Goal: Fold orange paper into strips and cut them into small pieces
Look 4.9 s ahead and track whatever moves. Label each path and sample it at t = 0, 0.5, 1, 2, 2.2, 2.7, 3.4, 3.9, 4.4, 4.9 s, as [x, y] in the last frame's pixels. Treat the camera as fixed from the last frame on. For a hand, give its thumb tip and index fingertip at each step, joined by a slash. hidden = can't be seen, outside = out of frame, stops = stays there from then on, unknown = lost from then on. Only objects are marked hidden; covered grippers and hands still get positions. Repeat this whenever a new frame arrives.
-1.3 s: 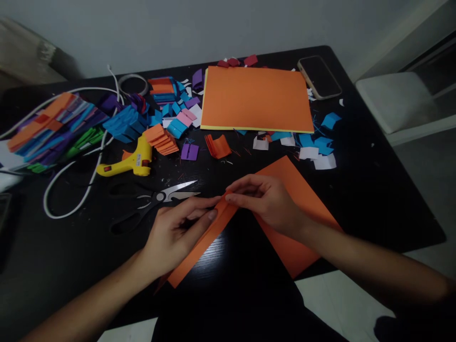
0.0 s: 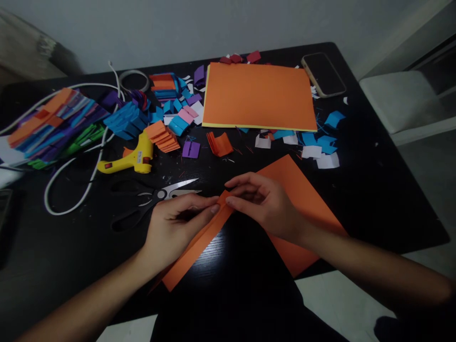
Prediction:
folded orange paper strip: [197, 243] [198, 243] [223, 251] [218, 225] [205, 232] [192, 240] [190, 251] [192, 252] [190, 254] [187, 250]
left hand: [218, 208]/[219, 204] [218, 207]/[219, 204] [225, 208]/[218, 216] [180, 206]/[176, 220] [165, 239]/[161, 245] [203, 241]/[194, 251] [230, 216]/[227, 221] [227, 216]/[223, 223] [228, 215]/[221, 223] [221, 210]/[218, 219]
right hand: [224, 202]/[226, 187] [228, 194]/[225, 186] [221, 203]/[230, 182] [218, 243]/[224, 232] [226, 246]/[236, 235] [227, 236]/[230, 220] [224, 204]/[227, 188] [225, 210]/[230, 199] [226, 209]/[228, 204] [226, 214]/[226, 204]

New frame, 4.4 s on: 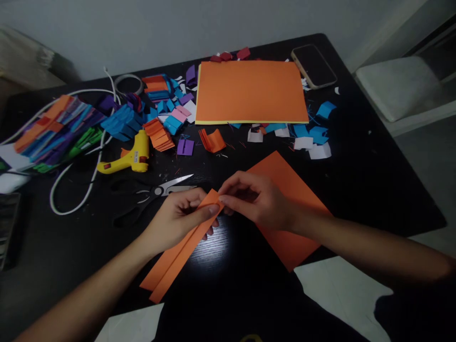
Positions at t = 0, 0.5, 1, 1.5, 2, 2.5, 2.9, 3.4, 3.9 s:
left hand: [221, 207]/[215, 216] [214, 203]/[212, 212] [214, 203]/[210, 214] [215, 203]/[211, 215] [215, 203]/[213, 214] [216, 206]/[211, 217] [217, 206]/[212, 216] [216, 202]/[214, 215] [214, 200]/[213, 210]
right hand: [218, 201]/[220, 196] [218, 205]/[218, 197] [217, 211]/[214, 200] [218, 213]/[215, 207] [218, 213]/[216, 207] [218, 214]/[214, 208] [218, 213]/[216, 210] [217, 212]/[220, 209] [218, 200]/[224, 198]

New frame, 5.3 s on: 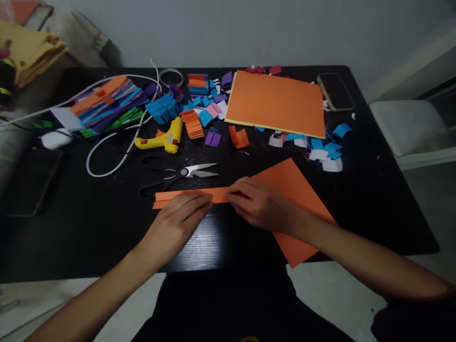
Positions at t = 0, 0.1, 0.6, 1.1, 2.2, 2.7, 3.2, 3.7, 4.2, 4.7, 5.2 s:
left hand: [202, 215]/[213, 204] [203, 215]/[214, 204] [207, 213]/[216, 202] [209, 214]/[217, 205] [209, 214]/[217, 206] [208, 216]/[218, 206] [207, 215]/[218, 203] [209, 216]/[222, 198] [208, 212]/[217, 198] [193, 214]/[203, 203] [192, 209]/[199, 208]
right hand: [232, 201]/[225, 201] [232, 202]/[224, 203] [233, 204]/[226, 203] [231, 205]/[227, 205] [238, 211]/[229, 205] [237, 213]/[225, 198] [241, 210]/[237, 194] [245, 210]/[246, 193] [233, 217]/[226, 204] [222, 209]/[214, 208] [221, 206]/[217, 212]

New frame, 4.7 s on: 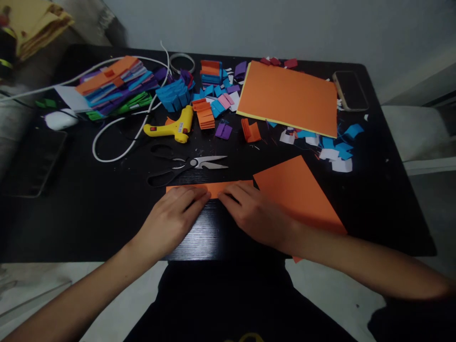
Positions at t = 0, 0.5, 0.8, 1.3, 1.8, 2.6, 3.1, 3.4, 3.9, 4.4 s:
left hand: [201, 205]/[211, 195] [202, 200]/[207, 200] [201, 202]/[208, 200] [202, 204]/[208, 201] [196, 218]/[208, 203] [201, 216]/[208, 203] [188, 218]/[196, 202] [187, 220]/[199, 204] [188, 218]/[189, 204] [177, 221]/[174, 207]
right hand: [231, 202]/[222, 201] [230, 198]/[225, 205] [227, 201]/[222, 204] [228, 203]/[224, 205] [231, 211]/[220, 199] [227, 211]/[227, 191] [228, 212]/[228, 190] [229, 209]/[213, 192] [222, 217]/[208, 198] [221, 216]/[208, 197]

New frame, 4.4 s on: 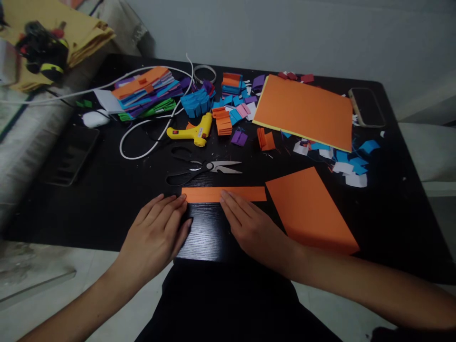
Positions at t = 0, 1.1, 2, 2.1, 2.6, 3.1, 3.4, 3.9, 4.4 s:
folded orange paper strip: [223, 195] [222, 194] [224, 197] [225, 197] [227, 219] [241, 227] [261, 211] [300, 141] [279, 151]
left hand: [190, 220]/[188, 206] [198, 215]/[196, 196] [183, 205]/[189, 199] [187, 206]/[191, 198] [200, 198]/[197, 196] [225, 195]/[220, 197] [246, 173]/[244, 173] [300, 95]/[291, 98] [326, 75]/[296, 104]
right hand: [232, 220]/[220, 200] [245, 219]/[242, 199] [253, 207]/[242, 201] [255, 206]/[242, 200] [243, 218]/[236, 217] [232, 215]/[225, 216] [255, 175]/[250, 179] [313, 105]/[313, 109] [347, 85]/[336, 95]

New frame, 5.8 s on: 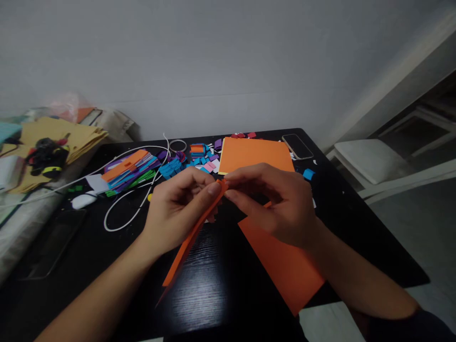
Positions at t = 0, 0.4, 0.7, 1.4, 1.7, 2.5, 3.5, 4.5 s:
folded orange paper strip: [192, 237] [190, 238] [190, 238] [195, 235] [195, 231] [201, 225] [219, 195] [208, 236]
left hand: [223, 184]/[217, 194] [223, 188]/[219, 197] [220, 187]/[217, 199] [221, 196]/[218, 203] [221, 192]/[217, 198] [223, 188]/[220, 190] [220, 193]/[216, 199] [194, 234]/[192, 235]
right hand: [227, 194]/[225, 184] [225, 196]/[222, 193] [226, 196]/[223, 192] [225, 201]/[224, 199] [222, 200]/[224, 193] [227, 189]/[232, 190] [227, 186]/[231, 188] [234, 244]/[233, 236]

